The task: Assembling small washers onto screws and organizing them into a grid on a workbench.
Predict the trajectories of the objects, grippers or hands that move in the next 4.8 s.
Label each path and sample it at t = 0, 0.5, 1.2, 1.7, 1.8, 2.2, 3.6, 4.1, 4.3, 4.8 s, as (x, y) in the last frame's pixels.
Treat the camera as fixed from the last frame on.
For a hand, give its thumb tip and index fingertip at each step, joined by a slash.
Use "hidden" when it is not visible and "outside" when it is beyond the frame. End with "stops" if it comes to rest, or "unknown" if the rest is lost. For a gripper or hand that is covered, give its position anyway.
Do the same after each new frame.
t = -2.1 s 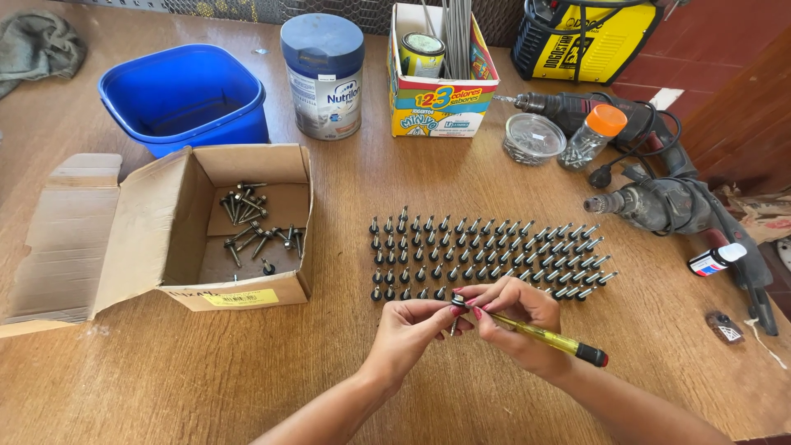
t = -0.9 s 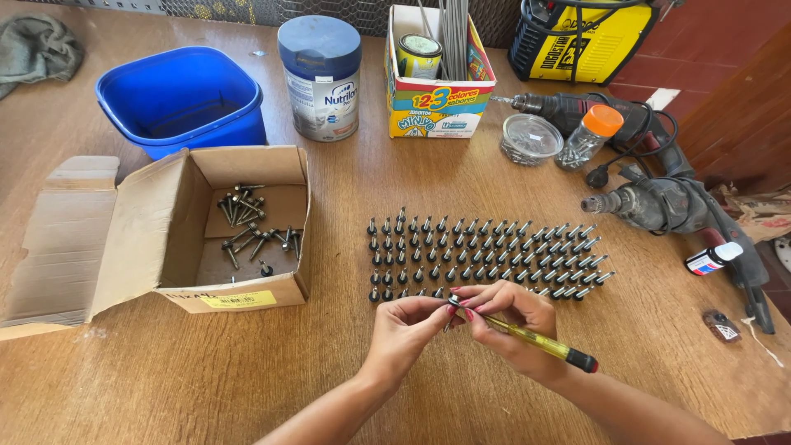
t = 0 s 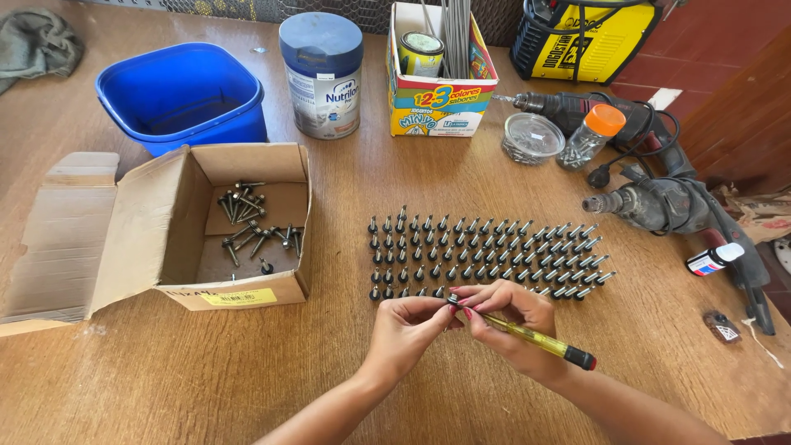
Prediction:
yellow screwdriver with black and red cap: (535, 337) (538, 337) (559, 323) (507, 322) (505, 322) (498, 318) (536, 318) (521, 340) (521, 343) (527, 337)
left hand: (456, 310)/(462, 308) (456, 312)/(461, 307) (454, 307)/(452, 296) (451, 308)/(458, 299) (453, 310)/(458, 303) (454, 309)/(460, 299) (447, 299)/(463, 313) (444, 298)/(461, 316) (445, 299)/(460, 320) (452, 303)/(466, 315)
right hand: (468, 315)/(479, 317) (469, 316)/(481, 315) (500, 292)/(496, 305) (459, 320)/(443, 323) (457, 317)/(443, 328) (453, 319)/(443, 321) (479, 310)/(482, 304) (468, 320)/(471, 311) (467, 323)/(472, 314) (470, 321)/(478, 319)

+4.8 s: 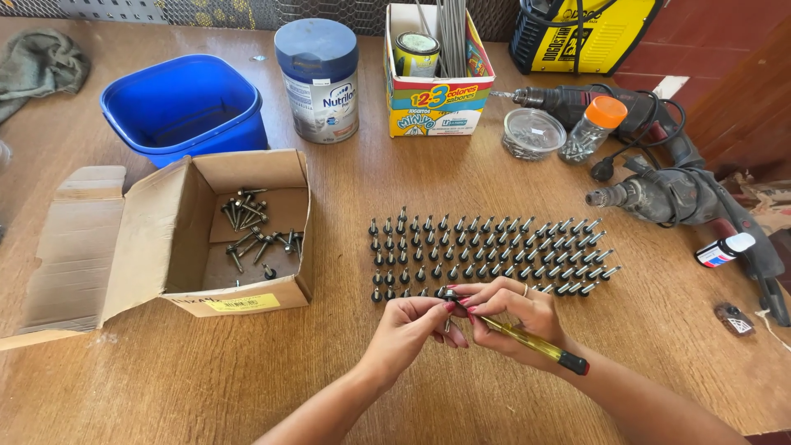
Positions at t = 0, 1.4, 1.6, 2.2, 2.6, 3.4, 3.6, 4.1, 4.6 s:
left hand: (451, 305)/(467, 316) (462, 317)/(468, 322) stops

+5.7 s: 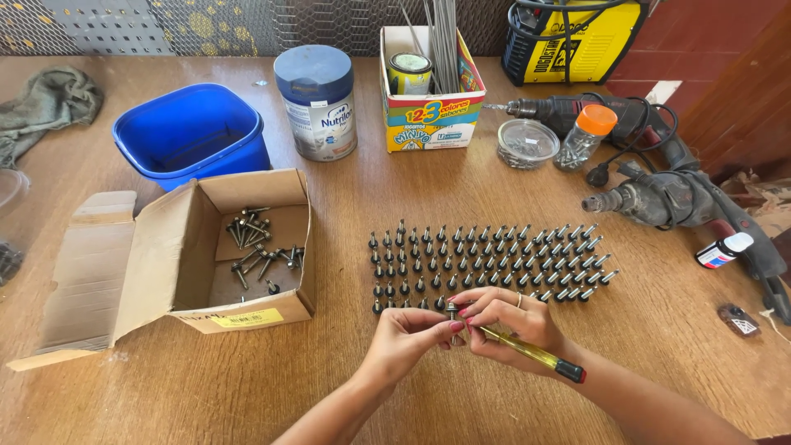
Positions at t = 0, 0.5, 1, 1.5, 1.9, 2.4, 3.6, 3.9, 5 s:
yellow screwdriver with black and red cap: (526, 349) (527, 350) (529, 352) (535, 350) (529, 352) (531, 345) (509, 356) (507, 359) (640, 329)
hex-head screw with black washer: (452, 319) (451, 318) (453, 322) (455, 320) (452, 319) (453, 318) (240, 219) (237, 235) (226, 287)
left hand: (461, 327)/(460, 327) (461, 327)/(463, 326) (459, 330)/(462, 328) (458, 323)/(469, 330) (461, 331)/(456, 327) (453, 319)/(467, 330) (243, 230)/(222, 221) (290, 230)/(267, 213) (456, 327)/(457, 317)
right hand: (466, 331)/(475, 328) (466, 331)/(474, 327) (467, 331)/(476, 329) (471, 331)/(483, 328) (468, 332)/(478, 329) (470, 326)/(477, 322) (458, 330)/(464, 324) (455, 332)/(461, 325) (612, 300)/(606, 281)

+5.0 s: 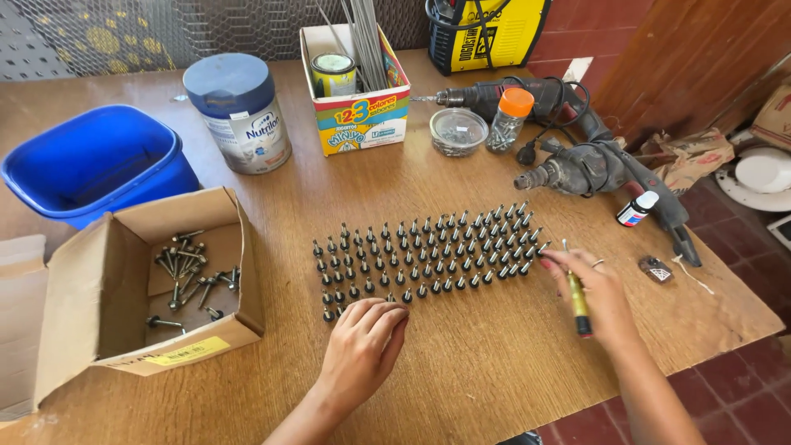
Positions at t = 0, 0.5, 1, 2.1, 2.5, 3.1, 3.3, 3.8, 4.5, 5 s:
yellow screwdriver with black and red cap: (576, 294) (561, 300) (458, 359) (472, 341) (468, 332) (478, 337) (475, 337) (471, 338) stops
hex-head screw with black washer: (526, 267) (529, 270) (406, 306) (390, 313) (391, 317) (396, 324) (396, 323) (396, 322) stops
right hand: (550, 271)/(542, 254) (535, 276)/(533, 263) (426, 324)/(421, 314) (427, 313)/(422, 301) (416, 325)/(415, 318) (415, 324)/(427, 324) (414, 324)/(426, 324) stops

